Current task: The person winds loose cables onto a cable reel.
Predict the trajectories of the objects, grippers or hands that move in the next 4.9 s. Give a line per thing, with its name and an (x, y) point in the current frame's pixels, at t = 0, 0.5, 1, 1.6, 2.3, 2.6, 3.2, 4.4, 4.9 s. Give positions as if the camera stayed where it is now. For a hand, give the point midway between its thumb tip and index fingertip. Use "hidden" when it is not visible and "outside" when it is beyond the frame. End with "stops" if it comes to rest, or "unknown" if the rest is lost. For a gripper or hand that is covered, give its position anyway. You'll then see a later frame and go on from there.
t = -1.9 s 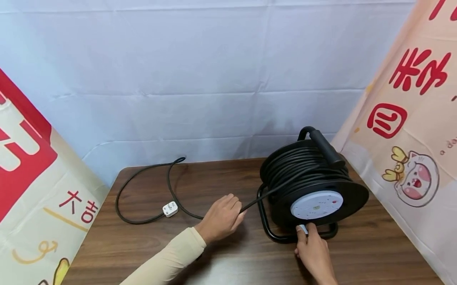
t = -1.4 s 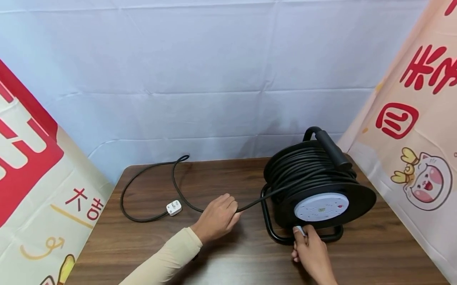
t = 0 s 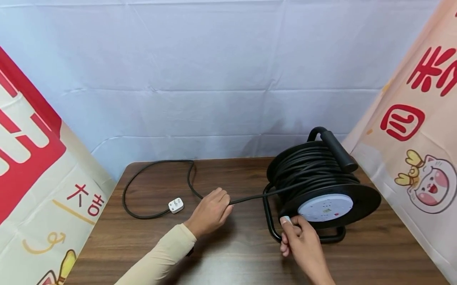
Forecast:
black cable with white plug: (193, 190) (196, 187) (198, 186) (202, 186) (204, 186) (205, 187) (201, 191) (200, 195) (201, 196)
left hand: (234, 205) (237, 205) (238, 206) (240, 206) (240, 205) (239, 206) (238, 205) (245, 203) (246, 204)
right hand: (288, 221) (291, 215) (296, 210) (307, 203) (323, 196) (332, 193) (346, 192) (367, 193) (371, 196)

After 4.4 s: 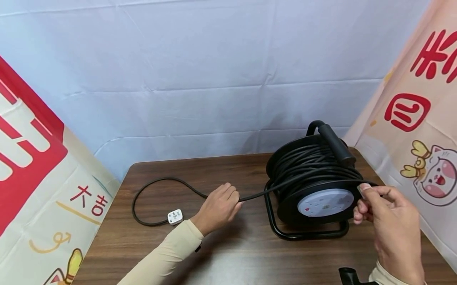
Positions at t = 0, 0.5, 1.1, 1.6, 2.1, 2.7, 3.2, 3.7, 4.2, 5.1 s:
left hand: (244, 201) (245, 201) (245, 200) (244, 200) (246, 199) (250, 198) (242, 197) (238, 198) stops
right hand: (367, 188) (371, 191) (376, 195) (379, 199) (378, 202) (377, 206) (367, 214) (359, 217) (354, 220) (337, 223)

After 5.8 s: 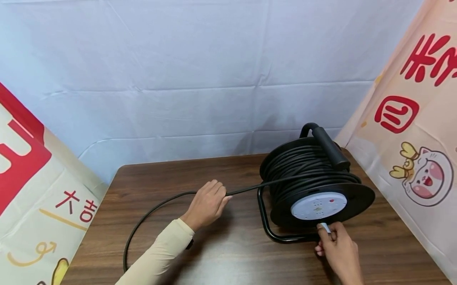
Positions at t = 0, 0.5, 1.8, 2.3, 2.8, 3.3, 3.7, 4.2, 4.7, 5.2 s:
black cable with white plug: (191, 192) (191, 193) (219, 195) (216, 194) (216, 193) (214, 192) (212, 192) (212, 192) (211, 187) (215, 182)
left hand: (232, 197) (233, 198) (224, 197) (219, 195) (217, 195) (217, 195) (215, 195) (216, 195) (216, 190) (220, 184)
right hand: (326, 226) (323, 228) (307, 232) (297, 232) (284, 228) (277, 226) (275, 223) (276, 219) (279, 213) (289, 206)

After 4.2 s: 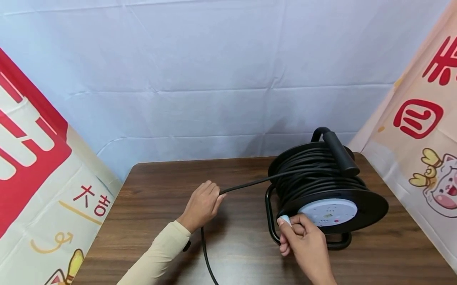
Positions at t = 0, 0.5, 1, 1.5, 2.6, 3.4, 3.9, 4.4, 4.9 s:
black cable with white plug: (223, 192) (222, 187) (226, 182) (228, 179) (237, 179) (246, 176) (249, 178) (254, 178) (263, 177)
left hand: (227, 195) (227, 190) (231, 184) (230, 181) (231, 185) (231, 186) (235, 187) (243, 187) (256, 187)
right hand: (288, 222) (292, 216) (302, 209) (317, 204) (361, 200) (381, 211) (378, 219) (373, 225) (363, 230)

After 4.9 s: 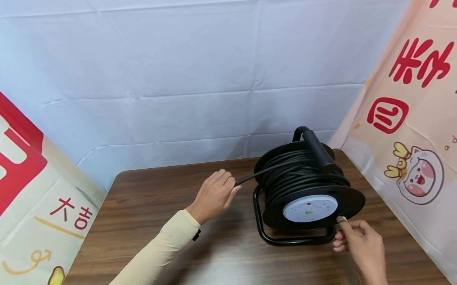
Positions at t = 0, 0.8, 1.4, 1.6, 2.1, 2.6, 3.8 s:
black cable with white plug: (249, 177) (267, 180) (272, 179) (270, 178) (268, 185) (266, 185) (276, 181)
left hand: (242, 187) (266, 186) (276, 181) (277, 180) (280, 183) (279, 186) (290, 180)
right hand: (345, 222) (325, 229) (312, 233) (310, 233) (317, 224) (330, 150) (322, 136)

